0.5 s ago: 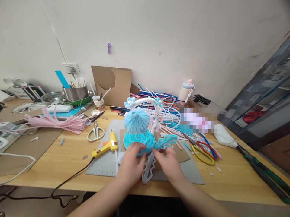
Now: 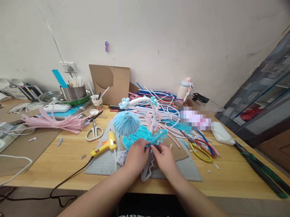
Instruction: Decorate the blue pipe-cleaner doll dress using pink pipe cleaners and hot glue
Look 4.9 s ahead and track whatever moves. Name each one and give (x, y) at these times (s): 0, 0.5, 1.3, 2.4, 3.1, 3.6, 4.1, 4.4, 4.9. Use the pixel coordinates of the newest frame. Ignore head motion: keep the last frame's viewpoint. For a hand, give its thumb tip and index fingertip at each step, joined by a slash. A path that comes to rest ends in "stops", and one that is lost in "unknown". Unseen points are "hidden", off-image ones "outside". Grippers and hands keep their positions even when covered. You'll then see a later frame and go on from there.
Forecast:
blue pipe-cleaner ornament with white flowered arch: (136, 127) (136, 127) (139, 121) (136, 119) (137, 118) (138, 119) (135, 118) stops
blue wavy pipe-cleaner leaf: (158, 137) (133, 144) (139, 133) (139, 132) (142, 134) (144, 136) (137, 137) (95, 148) (99, 161)
lavender pipe-cleaner flower: (121, 157) (121, 157) (121, 157) (121, 157) (121, 157) (121, 157) (121, 157) (121, 157) (128, 159)
left hand: (148, 147)/(151, 146) (139, 147)/(139, 146) (134, 140)/(134, 141) (144, 138)/(140, 140) (144, 138)/(140, 138) (144, 139)/(142, 138) (141, 141)/(142, 138) (106, 154)/(107, 152) (101, 167)/(103, 169)
right hand: (152, 146)/(150, 147) (161, 145)/(155, 133) (154, 146)/(151, 129) (151, 148)/(149, 132) (150, 143)/(149, 135) (150, 144)/(149, 135) (157, 144)/(153, 139) (129, 174)/(121, 169) (115, 160)/(113, 154)

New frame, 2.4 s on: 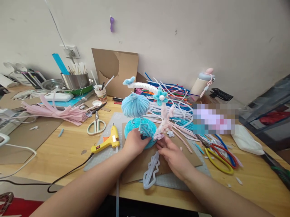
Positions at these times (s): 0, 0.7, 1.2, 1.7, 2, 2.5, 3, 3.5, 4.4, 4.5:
yellow hot glue gun: (112, 139) (112, 139) (112, 139) (112, 139) (112, 139) (112, 139) (112, 139) (112, 139) (73, 151) (72, 162)
blue wavy pipe-cleaner leaf: (145, 130) (148, 133) (150, 135) (142, 136) (94, 145) (98, 160) (98, 158) (87, 150) outside outside
lavender wavy pipe-cleaner leaf: (151, 171) (151, 171) (151, 171) (151, 171) (151, 171) (151, 171) (155, 157) (170, 162) stops
lavender pipe-cleaner flower: (125, 158) (125, 158) (125, 158) (125, 158) (125, 158) (132, 159) (138, 160) (159, 154) stops
left hand: (150, 137)/(145, 139) (150, 138)/(145, 136) (150, 138)/(148, 137) (147, 142)/(149, 138) (106, 153)/(107, 150) (100, 167)/(102, 169) (101, 167)/(105, 161) (99, 162)/(103, 157) outside outside
right hand: (159, 150)/(156, 131) (157, 144)/(156, 134) (157, 144)/(156, 134) (165, 146)/(161, 139) (132, 187)/(123, 177) (116, 162)/(114, 154) (136, 169)/(130, 168) (107, 163)/(103, 161) (42, 185)/(57, 175) (31, 209)/(49, 184)

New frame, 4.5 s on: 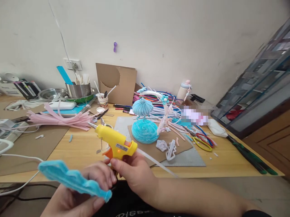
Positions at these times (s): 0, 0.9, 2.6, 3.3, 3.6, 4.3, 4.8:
yellow hot glue gun: (115, 142) (198, 153) (179, 147) (185, 155) stops
blue wavy pipe-cleaner leaf: (74, 179) (149, 127) (149, 125) (152, 127) stops
left hand: (103, 195)/(104, 192) (155, 132)/(152, 131) (155, 132)/(149, 135) (157, 133)/(157, 134) stops
right hand: (111, 160)/(108, 154) (188, 151)/(183, 149) (176, 146)/(176, 151) (180, 154)/(175, 152) (179, 157)/(176, 154) (178, 157)/(178, 157) (178, 155)/(176, 154)

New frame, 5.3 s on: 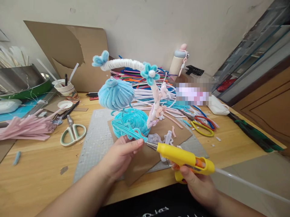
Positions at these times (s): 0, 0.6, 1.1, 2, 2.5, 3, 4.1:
yellow hot glue gun: (185, 159) (186, 160) (184, 160) (183, 154) (197, 152) (207, 146) (206, 146)
blue wavy pipe-cleaner leaf: (129, 130) (123, 132) (123, 131) (130, 131) (129, 121) (133, 120) (139, 121)
left hand: (144, 139)/(145, 139) (144, 139)/(142, 132) (144, 138)/(141, 134) (144, 139)/(144, 141) (143, 127)/(140, 127) (142, 128)/(139, 130) (143, 127)/(139, 127)
right hand: (177, 166)/(174, 164) (176, 165)/(173, 161) (174, 166)/(172, 169) (175, 158)/(170, 153) (192, 153)/(182, 151) (208, 143)/(195, 143) (207, 145)/(193, 143)

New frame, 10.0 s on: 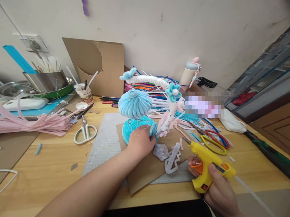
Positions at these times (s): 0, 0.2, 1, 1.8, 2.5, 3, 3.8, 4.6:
blue pipe-cleaner ornament with white flowered arch: (141, 113) (141, 113) (141, 118) (122, 130) (119, 131) (119, 131) (123, 127) (135, 124)
yellow hot glue gun: hidden (209, 163) (194, 154) (175, 140) (132, 199) (76, 175) (74, 161) (74, 161)
blue wavy pipe-cleaner leaf: (153, 130) (150, 128) (148, 128) (131, 137) (129, 144) (129, 144) (132, 136) hidden
left hand: (151, 135)/(150, 134) (151, 137)/(149, 134) (128, 129)/(130, 118) (116, 159)/(114, 146) (141, 215)/(143, 201) (75, 209)/(76, 213) (114, 162)/(109, 145) (127, 159)/(127, 147)

